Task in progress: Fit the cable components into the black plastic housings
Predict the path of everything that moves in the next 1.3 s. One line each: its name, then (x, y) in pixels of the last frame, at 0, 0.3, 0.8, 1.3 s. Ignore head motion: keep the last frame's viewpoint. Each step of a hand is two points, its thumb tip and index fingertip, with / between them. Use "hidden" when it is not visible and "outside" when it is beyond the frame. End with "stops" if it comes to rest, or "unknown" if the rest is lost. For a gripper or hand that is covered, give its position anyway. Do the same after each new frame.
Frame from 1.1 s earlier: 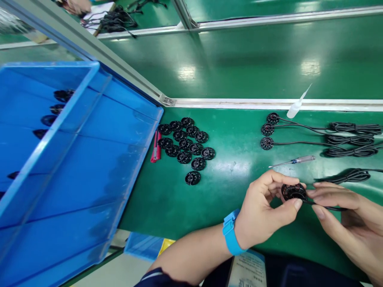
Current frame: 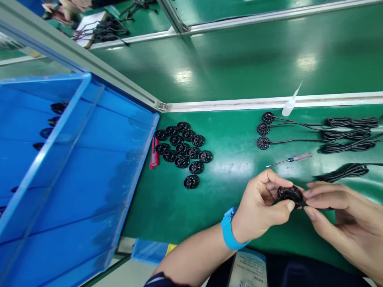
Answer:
round black plastic housing: (290, 196) (294, 196) (299, 207) (298, 211)
black bundled cable: (346, 171) (355, 170) (364, 169) (361, 170)
left hand: (301, 208)/(287, 191) (307, 217)/(290, 194) (313, 232)/(284, 208) (316, 238)/(292, 217)
right hand: (308, 207)/(309, 210) (312, 206)/(312, 209) (318, 212)/(320, 224) (314, 215)/(318, 225)

